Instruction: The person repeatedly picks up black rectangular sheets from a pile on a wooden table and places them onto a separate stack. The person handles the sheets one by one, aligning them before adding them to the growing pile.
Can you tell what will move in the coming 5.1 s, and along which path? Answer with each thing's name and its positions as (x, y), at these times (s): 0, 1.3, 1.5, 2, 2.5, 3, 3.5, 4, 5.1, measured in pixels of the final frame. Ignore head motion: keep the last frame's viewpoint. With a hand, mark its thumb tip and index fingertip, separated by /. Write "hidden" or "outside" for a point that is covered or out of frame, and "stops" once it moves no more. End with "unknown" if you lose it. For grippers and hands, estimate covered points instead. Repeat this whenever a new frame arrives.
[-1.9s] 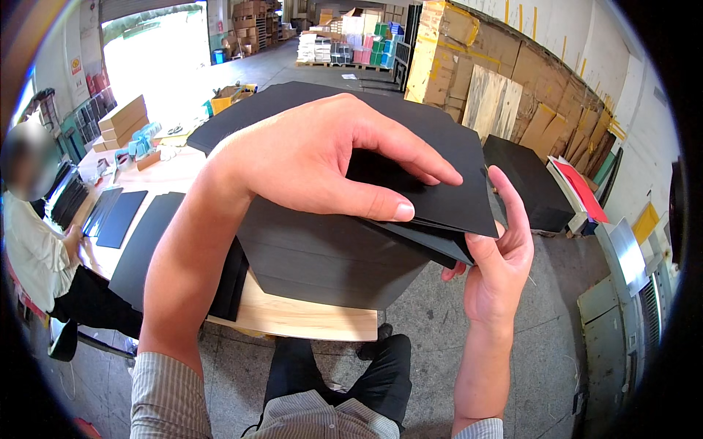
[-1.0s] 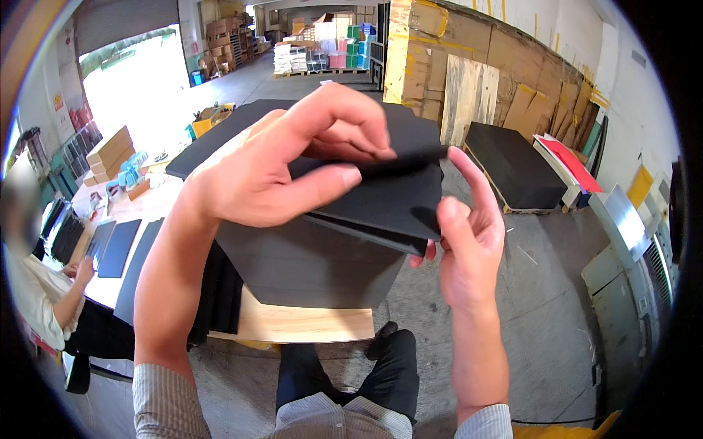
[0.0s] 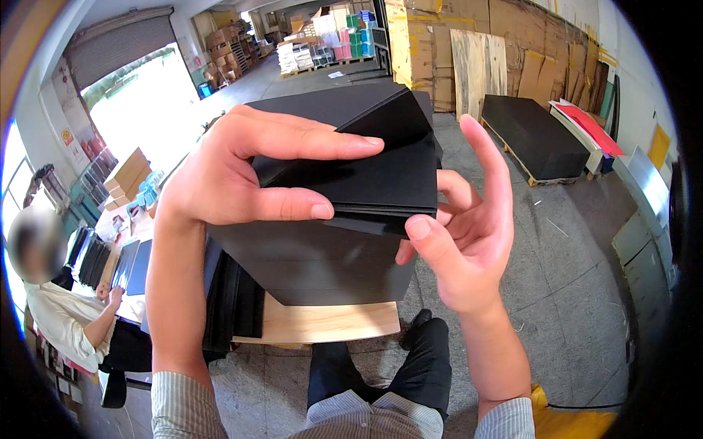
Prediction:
batch of black rectangular sheets: (335, 132) (344, 124) (347, 123) (350, 122) (346, 122) (343, 122) (341, 120) (336, 119) (332, 119)
left hand: (326, 224)/(359, 150) (317, 213)/(349, 147) (319, 211)/(351, 146) (319, 206)/(352, 147) (318, 209)/(347, 148) (324, 208)/(349, 147) (321, 208)/(348, 147) (298, 189)/(336, 157) (312, 192)/(345, 152)
right hand: (410, 222)/(465, 122) (401, 226)/(454, 136) (403, 224)/(452, 136) (402, 226)/(449, 140) (402, 223)/(451, 151) (394, 233)/(433, 202) (397, 230)/(427, 168) (395, 226)/(428, 152) (401, 229)/(409, 160)

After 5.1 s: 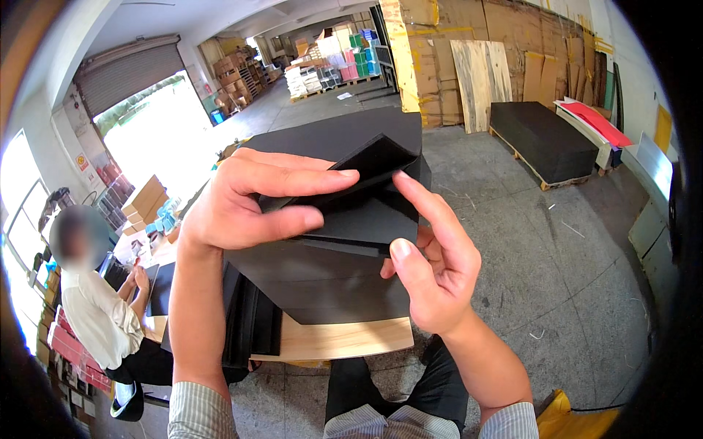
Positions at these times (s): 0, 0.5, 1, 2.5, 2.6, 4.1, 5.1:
left hand: (314, 216)/(340, 180) (317, 240)/(341, 191) (318, 245)/(348, 191) unknown
right hand: (396, 245)/(399, 183) (388, 244)/(414, 171) (393, 243)/(423, 173) (386, 242)/(421, 174) (387, 242)/(421, 174) (392, 250)/(425, 176) (385, 258)/(434, 186)

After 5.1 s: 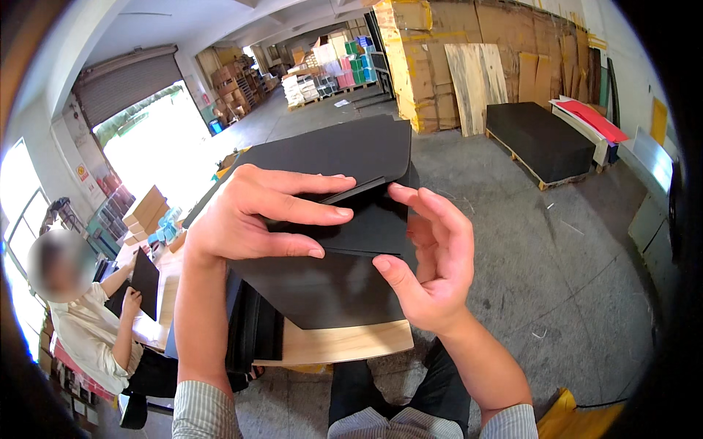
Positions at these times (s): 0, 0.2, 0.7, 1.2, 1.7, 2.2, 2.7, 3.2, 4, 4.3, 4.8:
left hand: (314, 259)/(338, 217) (316, 256)/(340, 216) (309, 242)/(339, 213) (312, 251)/(341, 213) (311, 248)/(342, 213) (311, 249)/(338, 215) (310, 250)/(341, 213) (311, 247)/(342, 214) (310, 230)/(339, 209) stops
right hand: (377, 260)/(420, 191) (378, 260)/(418, 200) (386, 254)/(398, 235) (374, 253)/(396, 230) (374, 252)/(395, 229) (375, 254)/(393, 230) (377, 252)/(394, 229) (383, 252)/(397, 225) (385, 257)/(401, 218) (382, 257)/(399, 220) (390, 255)/(412, 214)

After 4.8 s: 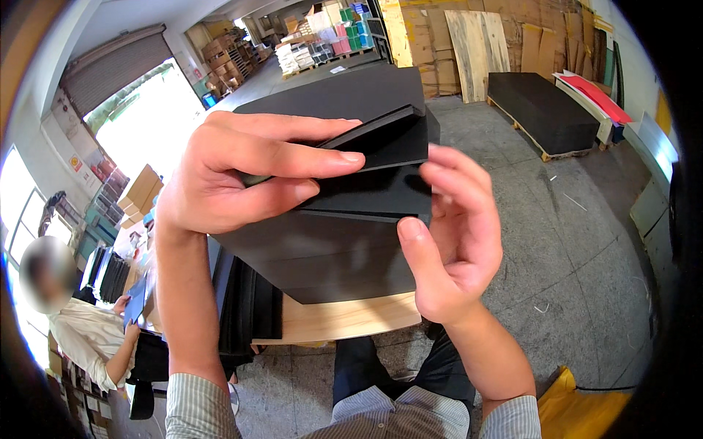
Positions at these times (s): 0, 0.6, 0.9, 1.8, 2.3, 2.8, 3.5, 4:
batch of black rectangular sheets: (327, 112) (322, 107) (321, 107) (262, 111) (252, 107) (162, 334) (158, 298) (189, 305)
left hand: (298, 188)/(343, 166) (296, 184)/(343, 162) (297, 191)/(335, 165) (301, 141)/(333, 67) (86, 196)/(86, 90) (110, 370)/(120, 341) (155, 351)/(147, 331) (186, 351)/(182, 340)
right hand: (404, 221)/(432, 169) (400, 217)/(412, 171) (399, 208)/(409, 161) (468, 57)/(418, 104) (468, 9)/(441, 7) (234, 300)/(224, 263) (354, 301)/(328, 306) (437, 344)/(418, 349)

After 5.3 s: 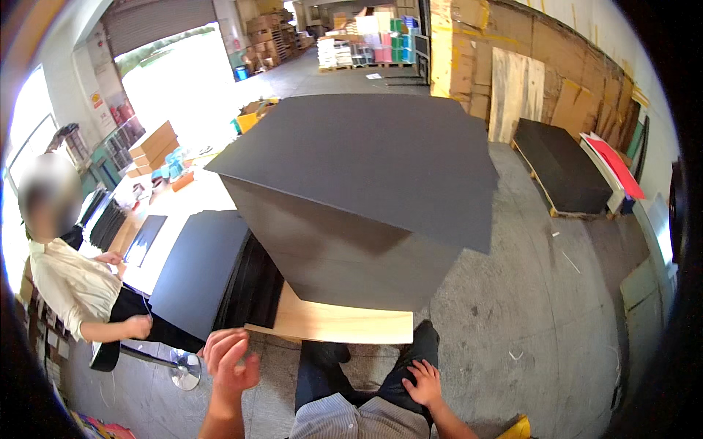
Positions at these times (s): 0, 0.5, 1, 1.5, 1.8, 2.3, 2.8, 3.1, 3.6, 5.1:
batch of black rectangular sheets: (368, 154) (376, 154) (398, 150) (417, 159) (420, 162) (423, 160) (423, 155) (426, 150) (421, 151) (409, 140)
left hand: (254, 355)/(242, 340) (389, 211)/(414, 176) (425, 228)/(455, 188) (432, 254)/(467, 172) (428, 249)/(464, 168) (437, 244)/(462, 167) (449, 225)/(461, 171) (455, 209)/(473, 154) (440, 240)/(472, 165) (443, 228)/(475, 171)
right hand: (404, 381)/(410, 368) (408, 380)/(413, 369) (491, 308)/(486, 282) (471, 245)/(485, 215) (471, 248)/(484, 212) (474, 246)/(486, 209) (475, 246)/(485, 211) (487, 238)/(488, 210) (486, 236)/(488, 206) (475, 240)/(481, 212)

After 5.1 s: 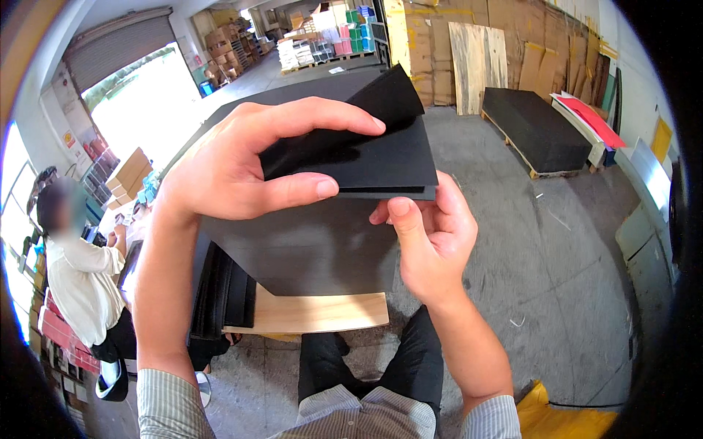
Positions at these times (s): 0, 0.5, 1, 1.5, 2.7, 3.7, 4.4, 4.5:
batch of black rectangular sheets: (313, 119) (292, 113) (295, 106) (300, 101) (301, 112) (306, 102) (306, 96) (300, 93)
left hand: (331, 192)/(362, 128) (322, 163)/(374, 111) (322, 182)/(366, 128) (322, 185)/(366, 133) (326, 174)/(360, 127) (319, 175)/(359, 112) (323, 152)/(348, 115) (310, 146)/(337, 113)
right hand: (386, 202)/(394, 172) (412, 183)/(417, 154) (408, 177)/(409, 148) (407, 183)/(409, 153) (421, 165)/(426, 121) (413, 154)/(425, 106) (425, 154)/(430, 136) (406, 169)/(407, 156)

